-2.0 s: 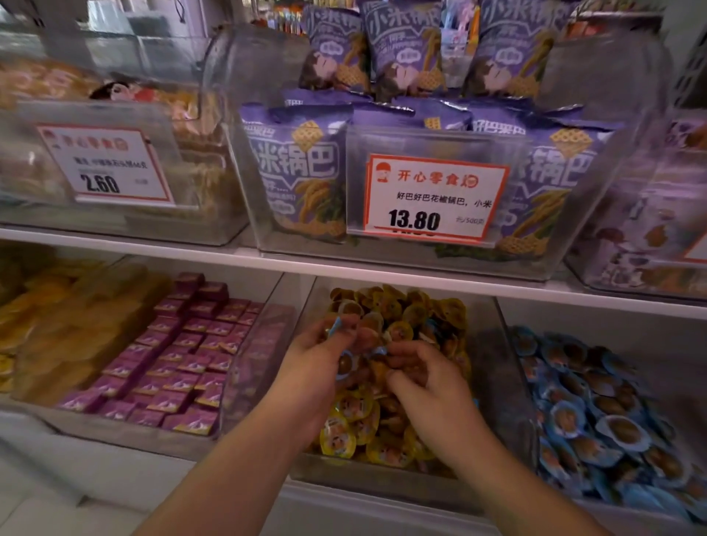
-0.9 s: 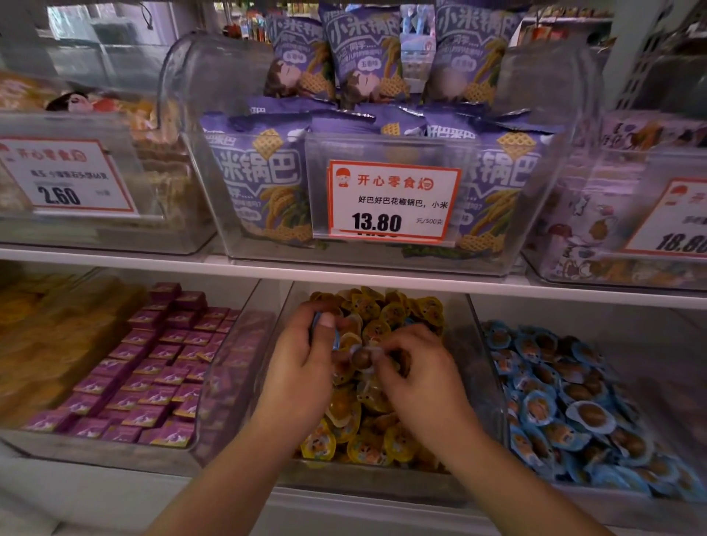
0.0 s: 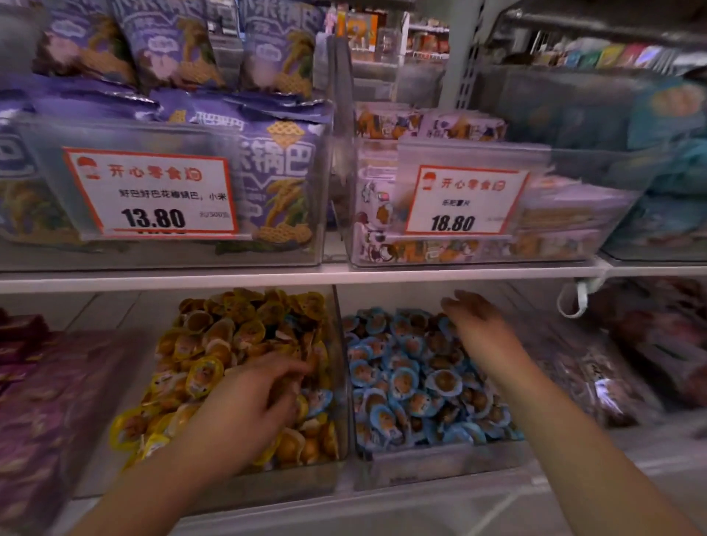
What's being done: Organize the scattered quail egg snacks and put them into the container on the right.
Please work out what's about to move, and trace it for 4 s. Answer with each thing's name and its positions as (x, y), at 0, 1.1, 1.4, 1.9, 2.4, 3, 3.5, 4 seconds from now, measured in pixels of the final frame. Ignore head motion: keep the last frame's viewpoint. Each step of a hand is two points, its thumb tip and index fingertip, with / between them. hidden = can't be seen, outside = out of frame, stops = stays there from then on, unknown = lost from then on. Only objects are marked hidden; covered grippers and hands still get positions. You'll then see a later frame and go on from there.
handful of yellow quail egg packs: hidden hidden hidden hidden (312, 418) (312, 414) (219, 351) (154, 355)
handful of blue quail egg packs: hidden hidden hidden hidden hidden hidden (228, 391) (210, 366)
left hand: (299, 386)/(318, 374) (294, 382)/(321, 372) (312, 403)/(330, 387) (307, 415)/(328, 388) (327, 441)/(331, 406) (309, 437)/(320, 408) (232, 346)/(227, 342) (183, 333)/(195, 337)
right hand: (442, 300)/(444, 296) (364, 336)/(355, 325) (369, 332)/(358, 324) (358, 343)/(349, 334) (359, 346)/(349, 338) (354, 347)/(343, 340) (329, 322)/(310, 315) (205, 370)/(201, 359)

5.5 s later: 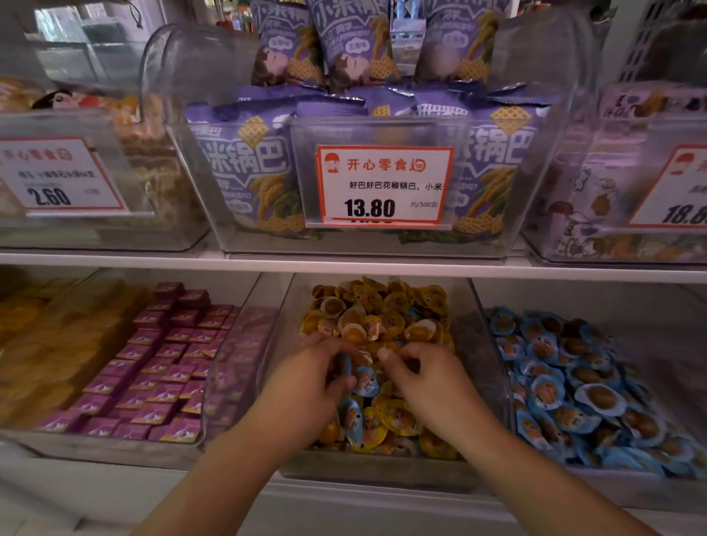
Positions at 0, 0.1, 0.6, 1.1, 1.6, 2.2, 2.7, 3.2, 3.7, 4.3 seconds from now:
handful of blue quail egg packs: (362, 380) (360, 366) (375, 363) (404, 354) (440, 348) hidden hidden hidden hidden hidden
left hand: (355, 372)/(360, 347) (354, 351)/(354, 344) (341, 374)/(366, 353) (375, 445)/(364, 410) (460, 342)/(462, 338) (427, 343)/(444, 332) (445, 365)/(439, 350) (439, 330)/(444, 311) (431, 340)/(436, 289) (438, 349)/(437, 314)
right hand: (378, 348)/(389, 371) (357, 371)/(364, 366) (377, 367)/(389, 365) (410, 339)/(397, 333) (441, 316)/(393, 324) (606, 297)/(594, 305) (470, 342)/(467, 302) stops

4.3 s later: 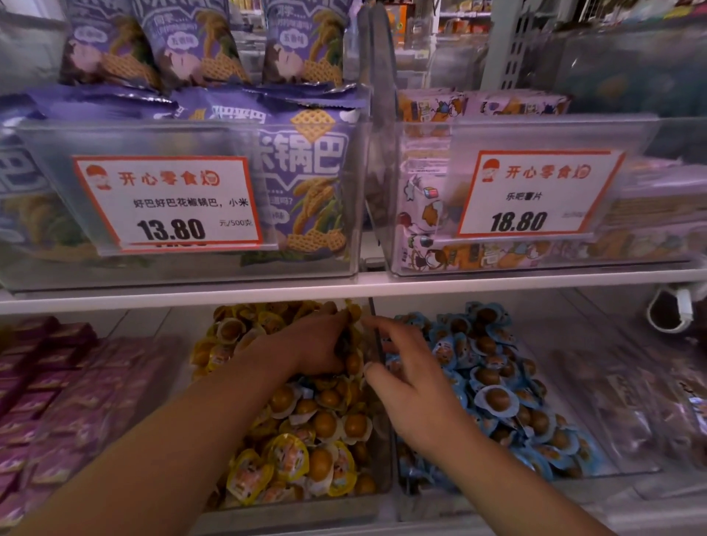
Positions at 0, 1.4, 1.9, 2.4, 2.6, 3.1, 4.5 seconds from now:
handful of blue quail egg packs: hidden (205, 384) (236, 382) (271, 384) (329, 363) hidden hidden
left hand: (351, 365)/(352, 326) (205, 358)/(219, 345) (216, 358)/(230, 337) (292, 389)/(294, 331) (332, 406)/(323, 323) (301, 399)/(299, 373) (231, 401)/(248, 374)
right hand: (365, 360)/(358, 315) (213, 455)/(214, 409) (243, 392)/(251, 362) (267, 345)/(252, 350) (310, 339)/(312, 338) (444, 355)/(442, 354) (278, 413)/(267, 357)

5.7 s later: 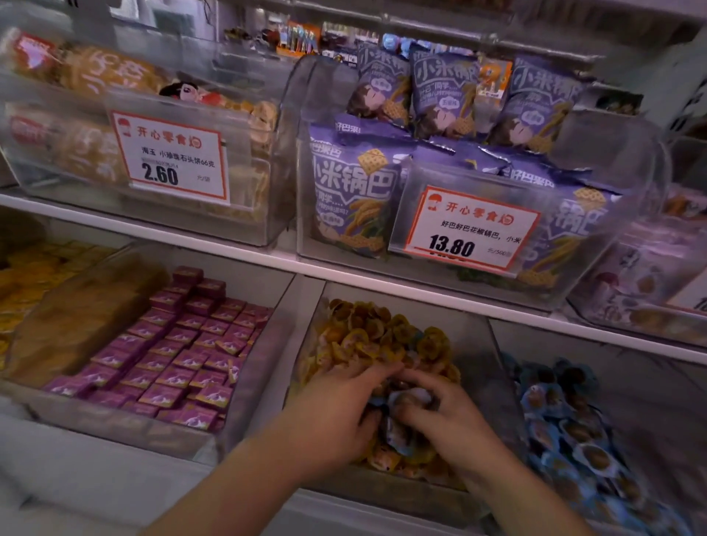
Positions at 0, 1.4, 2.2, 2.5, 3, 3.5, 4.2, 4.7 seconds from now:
handful of blue quail egg packs: (402, 409) (485, 375) hidden hidden hidden hidden hidden hidden
blue quail egg pack: hidden hidden hidden (388, 429) (373, 386) (405, 363) hidden hidden
left hand: (379, 412)/(404, 356) (503, 415)/(488, 337) (431, 431)/(440, 407) (386, 375)/(404, 370) (392, 393)/(396, 375) (418, 367)/(427, 336) (400, 350)/(423, 341) (444, 398)/(433, 368)
right hand: (394, 404)/(379, 378) (467, 343)/(460, 336) (592, 355)/(583, 352) (477, 371)/(459, 351) (380, 418)/(368, 387) (439, 348)/(398, 355) (544, 405)/(534, 394) (492, 396)/(486, 361)

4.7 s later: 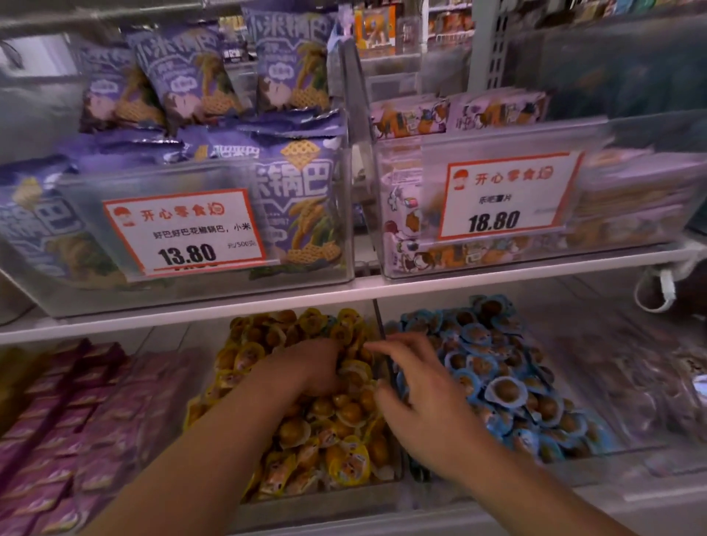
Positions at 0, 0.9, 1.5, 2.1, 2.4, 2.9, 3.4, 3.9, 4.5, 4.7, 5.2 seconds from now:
handful of blue quail egg packs: hidden hidden (260, 381) (258, 378) (268, 380) (410, 350) hidden hidden hidden hidden hidden
left hand: (359, 383)/(351, 354) (366, 398)/(369, 389) (260, 366)/(273, 358) (239, 374)/(249, 355) (294, 397)/(288, 337) (339, 403)/(350, 357) (295, 380)/(322, 362) (262, 398)/(247, 352) (262, 380)/(207, 339) (262, 359)/(214, 331) (260, 402)/(244, 357)
right hand: (371, 375)/(360, 340) (369, 376)/(358, 349) (338, 367)/(324, 344) (271, 378)/(254, 372) (274, 346)/(250, 354) (395, 348)/(390, 331) (462, 308)/(442, 299) (319, 309)/(334, 319) (282, 305)/(267, 330) (277, 313)/(271, 329) (278, 366)/(260, 375)

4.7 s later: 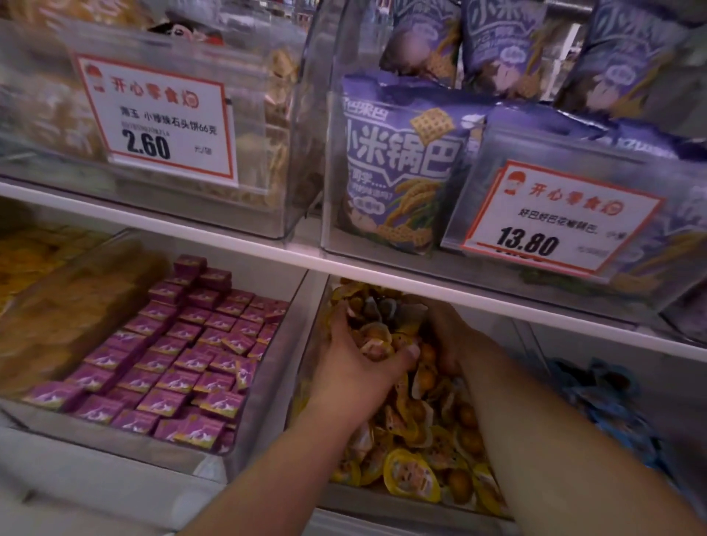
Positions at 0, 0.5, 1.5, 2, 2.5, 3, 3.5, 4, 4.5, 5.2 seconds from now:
handful of blue quail egg packs: hidden (414, 358) (389, 398) (402, 392) (359, 359) (359, 362) (358, 357) (384, 366) (472, 425) hidden
left hand: (421, 350)/(354, 301) (409, 393)/(392, 339) (403, 397)/(394, 384) (409, 408)/(404, 403) (360, 346)/(370, 333) (363, 352)/(370, 331) (362, 349)/(368, 333) (390, 339)/(388, 332) (486, 431)/(484, 359) (480, 471)/(479, 436)
right hand: (400, 302)/(382, 314) (427, 362)/(404, 364) (448, 440)/(428, 395) (461, 391)/(452, 381) (431, 368)/(430, 369) (380, 360)/(385, 357) (393, 368)/(396, 348) (402, 355)/(386, 339) (455, 357)/(422, 352) outside

